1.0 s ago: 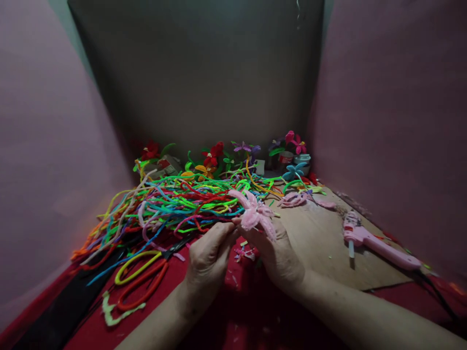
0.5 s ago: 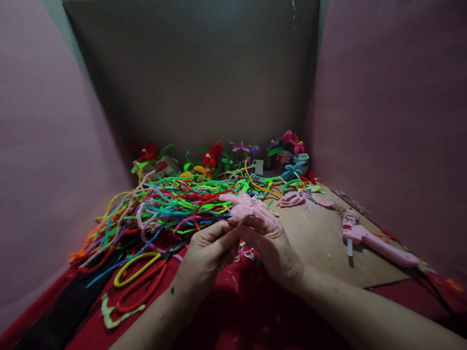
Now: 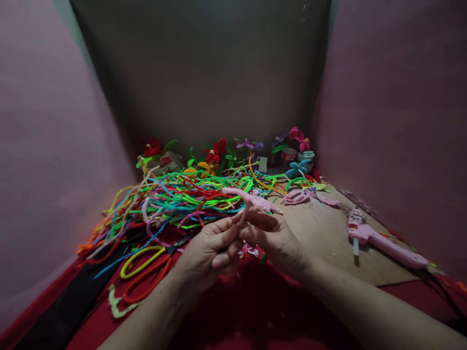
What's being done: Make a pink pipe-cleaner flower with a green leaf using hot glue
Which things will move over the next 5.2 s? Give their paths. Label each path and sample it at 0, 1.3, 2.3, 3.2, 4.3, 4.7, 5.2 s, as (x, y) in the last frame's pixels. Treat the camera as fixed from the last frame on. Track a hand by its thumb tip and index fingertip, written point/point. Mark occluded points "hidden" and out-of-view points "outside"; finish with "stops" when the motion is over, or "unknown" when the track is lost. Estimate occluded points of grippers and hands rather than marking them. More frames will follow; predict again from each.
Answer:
pink pipe-cleaner flower: (250, 202) (254, 211) (250, 204) stops
left hand: (240, 225)/(249, 227) (237, 233)/(241, 241) (241, 225)/(241, 237) (243, 236)/(242, 238) (241, 224)/(240, 240) (242, 229)/(244, 240) (240, 234)/(241, 232)
right hand: (242, 231)/(234, 218) (243, 227)/(243, 227) (242, 224)/(235, 217) (245, 223)/(243, 217) (243, 224)/(235, 220) (243, 227)/(238, 224) (244, 225)/(242, 219)

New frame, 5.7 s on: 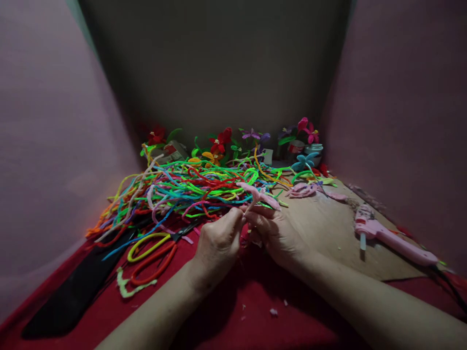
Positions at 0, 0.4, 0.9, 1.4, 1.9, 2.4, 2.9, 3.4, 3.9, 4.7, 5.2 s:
left hand: (242, 221)/(245, 228) (247, 217)/(245, 228) (250, 214)/(250, 225) (247, 218)/(248, 228) (248, 213)/(249, 223) (247, 216)/(248, 224) (251, 220)/(254, 226) (251, 215)/(243, 233) (249, 219)/(248, 230) (252, 226)/(249, 234) (244, 222)/(247, 223)

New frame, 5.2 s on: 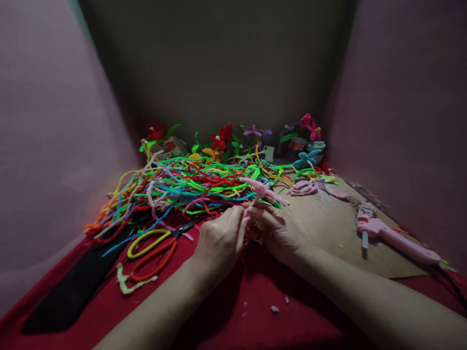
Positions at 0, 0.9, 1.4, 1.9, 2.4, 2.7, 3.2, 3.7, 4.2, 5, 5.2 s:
pink pipe-cleaner flower: (260, 193) (258, 191) (260, 192) (262, 192) (261, 197) (262, 200) (264, 207) (258, 209) (257, 206) (263, 194) (264, 194)
left hand: (246, 219)/(248, 220) (249, 212)/(249, 224) (251, 217)/(248, 229) (253, 212)/(249, 228) (254, 217)/(253, 230) (253, 220)/(251, 235) (246, 215)/(250, 206) (256, 240)/(247, 248) (252, 228)/(251, 233) (245, 221)/(248, 224) (245, 218)/(252, 222)
right hand: (251, 211)/(246, 209) (252, 213)/(248, 211) (252, 211)/(248, 209) (253, 210)/(250, 213) (252, 213)/(247, 213) (253, 214)/(252, 218) (256, 219)/(257, 217) (256, 219)/(253, 219) (254, 217)/(253, 221) (254, 210)/(251, 198) (250, 209)/(248, 189)

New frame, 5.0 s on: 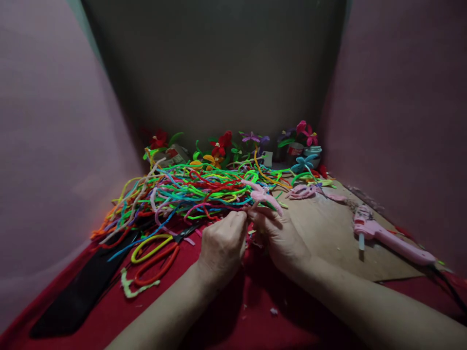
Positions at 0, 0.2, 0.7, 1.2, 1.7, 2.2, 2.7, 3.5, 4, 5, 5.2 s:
left hand: (244, 224)/(247, 228) (244, 222)/(251, 226) (253, 217)/(251, 227) (251, 219)/(258, 222) (243, 227)/(247, 227) (247, 220)/(250, 230) (250, 215)/(255, 219) (245, 223)/(245, 226) (250, 215)/(250, 225) (252, 223)/(253, 216) (250, 221)/(256, 221)
right hand: (252, 214)/(249, 202) (248, 213)/(246, 194) (250, 214)/(244, 213) (251, 217)/(244, 216) (250, 216)/(247, 210) (249, 216)/(240, 212) (251, 217)/(243, 213) (251, 214)/(246, 212) (249, 216)/(240, 215) (253, 212)/(251, 209) (252, 213)/(248, 209)

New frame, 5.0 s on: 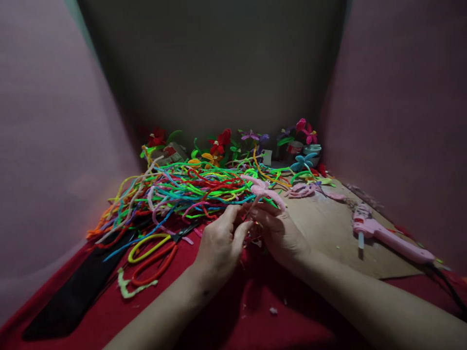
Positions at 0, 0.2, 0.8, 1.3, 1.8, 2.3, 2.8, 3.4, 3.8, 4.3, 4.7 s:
left hand: (251, 222)/(253, 215) (249, 220)/(255, 220) (249, 220)/(251, 227) (247, 217)/(248, 226) (252, 218)/(248, 229) (254, 220)/(252, 223) (244, 218)/(250, 218) (249, 213)/(246, 224) (251, 214)/(250, 222) (246, 218)/(249, 226) (251, 215)/(248, 224)

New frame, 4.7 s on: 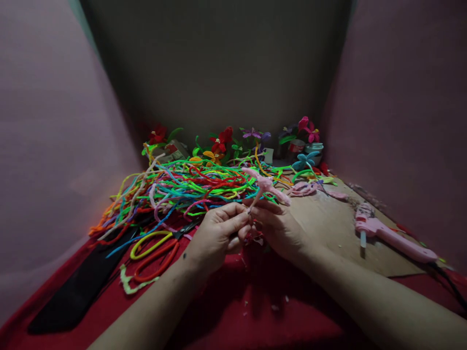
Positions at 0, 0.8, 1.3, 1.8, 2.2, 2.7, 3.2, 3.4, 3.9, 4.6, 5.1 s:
pink pipe-cleaner flower: (263, 187) (249, 182) (259, 191) (259, 193) (260, 190) (265, 179) (263, 185) (263, 188) (260, 187) (262, 191) (264, 190)
left hand: (253, 212)/(251, 222) (245, 206)/(245, 217) (249, 213)/(251, 223) (248, 215)/(242, 225) (251, 211)/(249, 221) (253, 204)/(259, 201) (247, 207)/(251, 213) (248, 213)/(249, 206) (244, 209)/(249, 216) (247, 215)/(253, 224) (246, 217)/(250, 220)
right hand: (251, 212)/(244, 205) (242, 203)/(240, 199) (248, 211)/(245, 205) (249, 214)/(247, 211) (249, 210)/(245, 207) (252, 205)/(249, 199) (249, 208)/(246, 203) (248, 208)/(247, 204) (245, 213)/(242, 205) (247, 214)/(246, 206) (248, 210)/(248, 205)

